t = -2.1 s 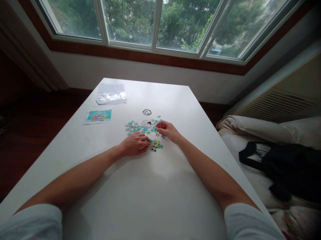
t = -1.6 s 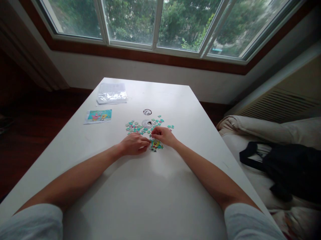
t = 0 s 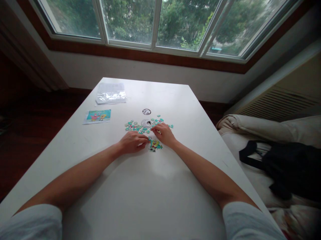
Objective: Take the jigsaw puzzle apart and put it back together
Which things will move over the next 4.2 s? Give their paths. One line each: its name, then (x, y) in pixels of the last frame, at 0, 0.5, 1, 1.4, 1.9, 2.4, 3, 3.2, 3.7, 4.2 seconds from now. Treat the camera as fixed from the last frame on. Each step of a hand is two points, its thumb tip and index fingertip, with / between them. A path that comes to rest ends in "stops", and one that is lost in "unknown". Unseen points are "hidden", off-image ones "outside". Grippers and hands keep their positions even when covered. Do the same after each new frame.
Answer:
right hand: (154, 130)/(151, 131) (153, 134)/(148, 133) (153, 133)/(151, 132) (153, 133)/(151, 131) (153, 133)/(152, 133) (153, 134)/(148, 131) (153, 131)/(151, 130) (152, 133)/(151, 132) (151, 137)/(150, 137) (150, 137)/(150, 137)

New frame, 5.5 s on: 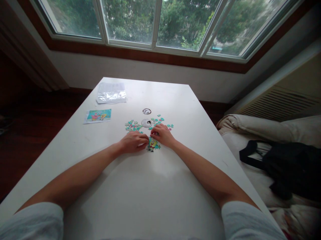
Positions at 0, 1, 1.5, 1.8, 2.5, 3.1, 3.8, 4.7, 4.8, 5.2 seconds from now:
small teal jigsaw piece: (151, 135) (161, 121) (158, 123) (158, 124) hidden hidden hidden hidden hidden hidden
left hand: (146, 143)/(148, 145) (147, 146)/(153, 144) (146, 142)/(151, 141) (146, 142)/(151, 141) (147, 145)/(153, 141) (148, 145)/(153, 141) (147, 144)/(153, 141) (148, 142)/(152, 142) (147, 142)/(151, 142) (145, 139)/(148, 140)
right hand: (150, 135)/(152, 135) (162, 120)/(163, 125) (159, 123)/(160, 127) (159, 123)/(160, 128) (170, 123)/(167, 123) (170, 124)/(168, 123) (167, 125)/(165, 125) stops

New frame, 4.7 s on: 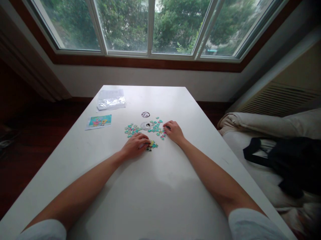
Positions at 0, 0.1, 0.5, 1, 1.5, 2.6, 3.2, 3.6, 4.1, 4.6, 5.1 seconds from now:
left hand: (147, 144)/(151, 144) (147, 144)/(151, 144) (145, 141)/(148, 142) (139, 137)/(142, 137) (140, 137)/(143, 136) (145, 143)/(149, 142) (146, 144)/(150, 144) stops

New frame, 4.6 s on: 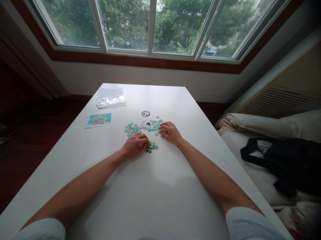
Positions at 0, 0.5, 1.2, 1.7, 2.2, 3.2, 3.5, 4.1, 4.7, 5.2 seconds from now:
bunch of teal jigsaw pieces: (132, 129) (132, 129) (132, 129) (132, 129) (136, 128) (138, 130) (139, 130) (132, 129) stops
bunch of teal and pink jigsaw pieces: (155, 126) (155, 126) (155, 126) (155, 126) (158, 127) (156, 131) (158, 132) stops
left hand: (147, 143)/(150, 145) (147, 143)/(149, 145) (126, 128)/(130, 126) (128, 129)/(133, 129) (136, 133)/(137, 126) (141, 133)/(139, 125) (141, 128)/(141, 124) (147, 140)/(151, 139) (149, 143)/(152, 146) (149, 141)/(151, 144)
right hand: (162, 131)/(159, 131) (161, 131)/(159, 130) (161, 131)/(159, 130) (163, 130)/(160, 129) (164, 126)/(161, 123) (155, 132)/(153, 126) (161, 124)/(157, 125) (167, 125)/(163, 125) stops

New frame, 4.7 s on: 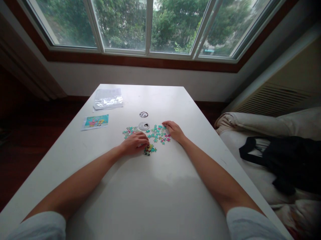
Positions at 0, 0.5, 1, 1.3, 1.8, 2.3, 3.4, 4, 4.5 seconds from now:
left hand: (147, 145)/(150, 147) (147, 143)/(149, 145) (143, 138)/(147, 139) (139, 134)/(143, 135) (134, 130)/(138, 131) stops
right hand: (166, 126)/(162, 125) (168, 126)/(163, 125) (168, 126)/(163, 126) (168, 126)/(163, 126) (168, 126)/(163, 126) (167, 126)/(163, 126) (166, 136)/(164, 135) (164, 135)/(163, 134) (163, 135)/(162, 134)

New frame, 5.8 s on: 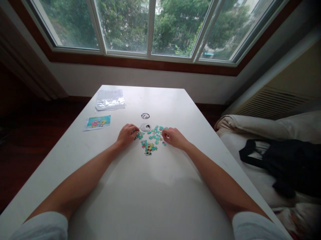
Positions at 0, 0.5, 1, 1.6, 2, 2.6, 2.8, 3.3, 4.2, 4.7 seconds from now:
small teal jigsaw piece: (162, 135) (152, 133) (148, 140) (143, 144) (143, 144) (143, 144) (143, 144) (146, 142) (127, 129) (126, 132)
left hand: (136, 132)/(139, 132) (146, 138)/(148, 139) (146, 140)/(145, 143) (142, 146)/(140, 148) (143, 146)/(140, 148) (143, 147)/(140, 148) (143, 147)/(140, 147) (145, 141)/(142, 143) (127, 129)/(128, 129) (126, 134)/(128, 132)
right hand: (166, 137)/(164, 138) (154, 139)/(153, 135) (152, 141)/(152, 139) (153, 141)/(152, 143) (152, 142)/(151, 143) (151, 143)/(151, 145) (151, 143)/(151, 144) (151, 143)/(151, 145) (154, 139)/(153, 140) (155, 138)/(154, 139)

